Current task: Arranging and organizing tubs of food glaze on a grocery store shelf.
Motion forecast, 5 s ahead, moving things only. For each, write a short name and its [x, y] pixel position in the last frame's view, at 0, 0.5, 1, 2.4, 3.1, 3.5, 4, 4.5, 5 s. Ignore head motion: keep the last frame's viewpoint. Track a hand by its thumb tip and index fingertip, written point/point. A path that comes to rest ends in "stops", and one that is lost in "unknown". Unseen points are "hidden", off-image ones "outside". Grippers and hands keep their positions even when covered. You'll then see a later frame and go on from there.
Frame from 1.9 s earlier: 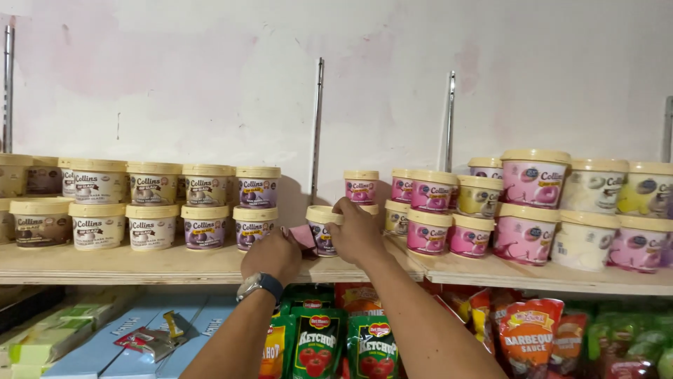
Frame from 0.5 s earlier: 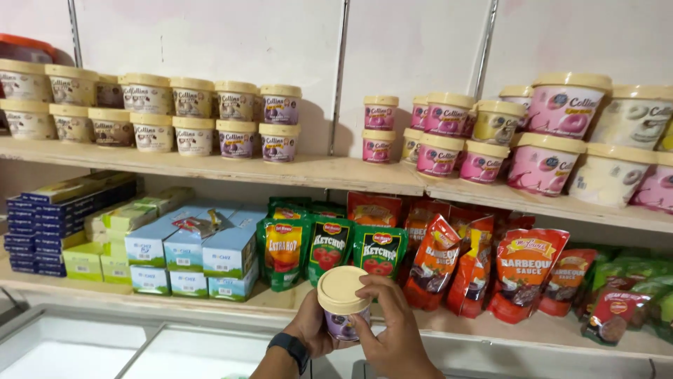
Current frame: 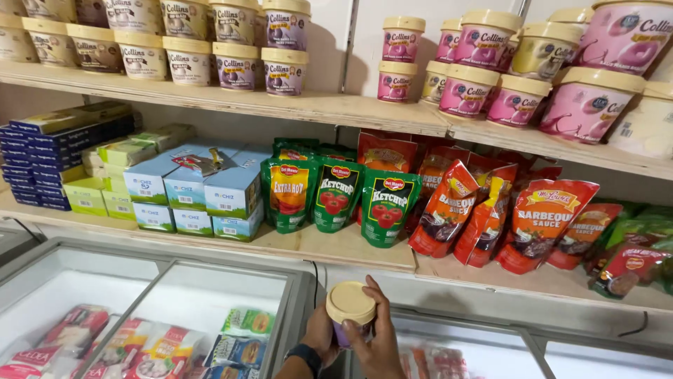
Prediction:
purple Collins glaze tub with cream lid: [351, 313] [344, 363] [339, 365] [361, 324] [360, 312] [354, 319] [356, 298] [363, 297] [373, 296]
pink cloth: hidden hidden hidden [354, 288] [341, 295] [346, 287] [344, 285] [341, 283] [339, 282]
left hand: [340, 292]/[363, 301] [327, 341]/[342, 343] [325, 331]/[338, 345] [357, 299]/[351, 272] [345, 293]/[331, 306] [350, 293]/[351, 286] [327, 305]/[330, 306] [335, 287]/[340, 287] [347, 280]/[343, 273]
right hand: [347, 327]/[360, 289] [382, 345]/[360, 327] [359, 349]/[343, 352] [373, 302]/[360, 302] [346, 333]/[370, 296] [329, 338]/[354, 308] [339, 307]/[359, 295] [356, 302]/[364, 289] [352, 309]/[391, 290]

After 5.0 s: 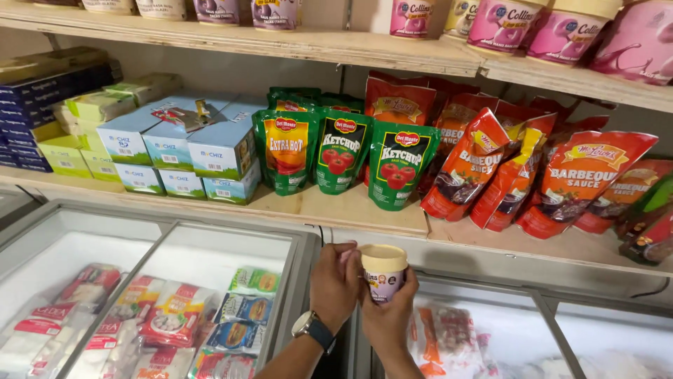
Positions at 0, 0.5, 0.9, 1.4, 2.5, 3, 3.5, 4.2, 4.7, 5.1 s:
purple Collins glaze tub with cream lid: [383, 272] [384, 267] [375, 266] [379, 261] [383, 275] [369, 285] [378, 284] [379, 289] [373, 270] [374, 266]
pink cloth: [346, 258] [351, 252] hidden hidden hidden hidden [370, 239] [380, 259] [344, 235] [360, 232]
left hand: [355, 256]/[350, 248] [354, 252]/[350, 243] [353, 264]/[369, 262] [355, 269]/[376, 266] [349, 257]/[359, 262] [359, 257]/[367, 254] [372, 263]/[376, 252] [366, 266]/[362, 260] [336, 252]/[335, 241] [347, 252]/[355, 254]
right hand: [360, 286]/[403, 265] [366, 283]/[395, 260] [373, 282]/[383, 256] [361, 285]/[390, 255] [379, 290]/[381, 265] [370, 311]/[370, 264] [354, 304]/[380, 257] [363, 308]/[393, 263] [355, 288]/[386, 260] [357, 282]/[384, 253]

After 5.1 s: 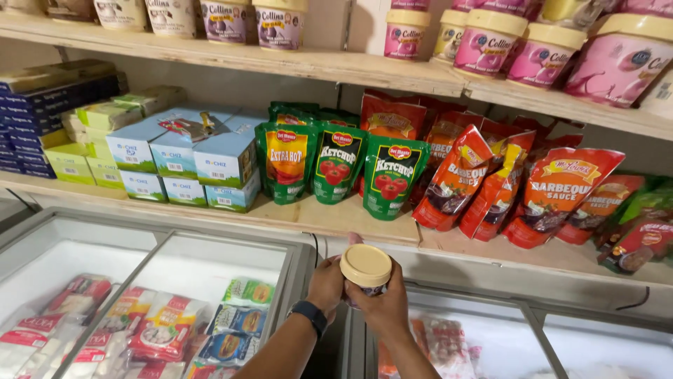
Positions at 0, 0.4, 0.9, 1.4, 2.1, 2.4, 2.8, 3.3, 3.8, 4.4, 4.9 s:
purple Collins glaze tub with cream lid: [366, 271] [384, 206] [411, 60] [394, 32] [390, 38] [390, 34] [394, 32] stops
pink cloth: [353, 239] [343, 186] [343, 82] [353, 62] [341, 57] [341, 54] [341, 55] [342, 56] [342, 53] [343, 56] [313, 44]
left hand: [340, 258]/[348, 260] [352, 187]/[349, 190] [362, 77]/[350, 85] [359, 68]/[345, 57] [344, 60]/[330, 59] [344, 61]/[329, 54] [343, 58]/[328, 57] [344, 60]/[328, 57] [344, 55]/[329, 57] [350, 58]/[331, 57] [308, 53]/[299, 44]
right hand: [350, 286]/[376, 258] [366, 219]/[396, 184] [385, 61]/[428, 41] [370, 32]/[430, 3] [400, 30]/[407, 20] [398, 21]/[401, 15] [401, 9]/[405, 9] [400, 15]/[402, 13] [415, 29]/[408, 14] [390, 42]/outside [318, 56]/[305, 28]

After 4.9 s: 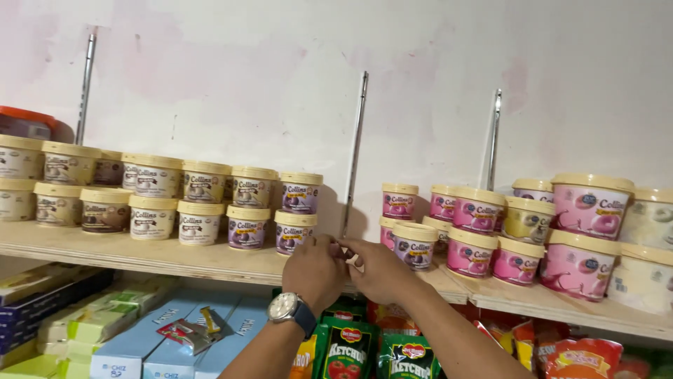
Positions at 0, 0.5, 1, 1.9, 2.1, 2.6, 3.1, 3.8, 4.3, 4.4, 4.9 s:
purple Collins glaze tub with cream lid: [300, 193] [294, 190] [299, 184] [342, 251] [356, 303] outside outside outside outside outside outside
pink cloth: [343, 252] [266, 254] [268, 254] [279, 289] [314, 325] hidden hidden outside outside outside outside
left hand: [339, 259]/[330, 250] [266, 256]/[258, 257] [265, 256]/[256, 254] [289, 311]/[279, 296] [318, 329]/[320, 327] outside outside outside outside outside outside
right hand: [354, 270]/[340, 244] [277, 203]/[316, 199] [281, 197]/[310, 196] [315, 279]/[352, 259] [331, 345]/[367, 305] outside outside outside outside outside outside

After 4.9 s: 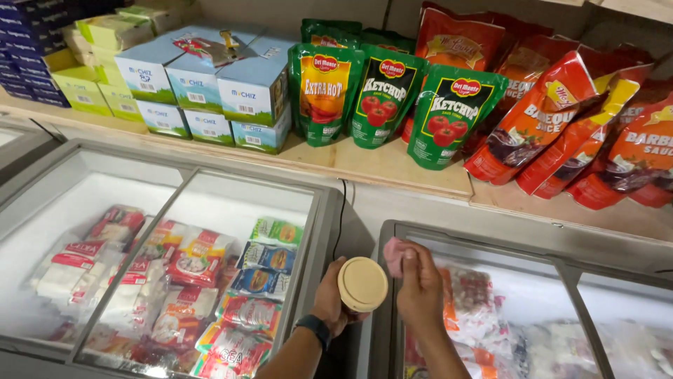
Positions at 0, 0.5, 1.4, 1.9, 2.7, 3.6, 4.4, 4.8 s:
purple Collins glaze tub with cream lid: [362, 286] [361, 280] [388, 264] [388, 267] [409, 271] [427, 248] [445, 240] [421, 239]
pink cloth: [397, 255] [386, 282] [411, 258] [423, 246] hidden [384, 224] [405, 236] [385, 227]
left hand: [338, 260]/[358, 267] [337, 261]/[362, 265] [369, 233]/[404, 252] [369, 236]/[397, 249] [384, 233]/[388, 240] [391, 235]/[393, 236] [397, 236]/[402, 259] [387, 232]/[393, 226]
right hand: [410, 255]/[398, 244] [393, 291]/[379, 276] [436, 261]/[403, 247] [420, 270]/[405, 257] [382, 293]/[429, 241] [399, 261]/[422, 249] [418, 262]/[425, 248] [388, 263]/[427, 236]

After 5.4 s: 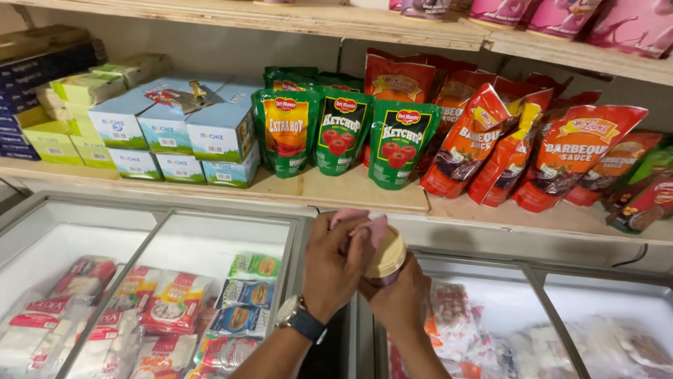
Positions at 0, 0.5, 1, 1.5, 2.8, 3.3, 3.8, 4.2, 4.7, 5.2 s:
purple Collins glaze tub with cream lid: [386, 256] [383, 261] [381, 273] [361, 275] [357, 276] [364, 237] [425, 94] outside outside outside
pink cloth: [363, 227] [360, 248] [381, 254] [360, 242] hidden hidden hidden [442, 16] [411, 11] outside
left hand: [363, 235]/[367, 219] [351, 243]/[342, 248] [385, 263]/[388, 230] [363, 244]/[357, 242] [337, 272]/[360, 276] [332, 244]/[347, 237] [379, 105]/[415, 109] outside outside outside
right hand: [356, 278]/[396, 254] [365, 279]/[396, 251] [361, 292]/[383, 267] [339, 298]/[359, 263] [338, 297]/[363, 265] [345, 255]/[391, 223] [398, 117]/[445, 73] outside outside outside

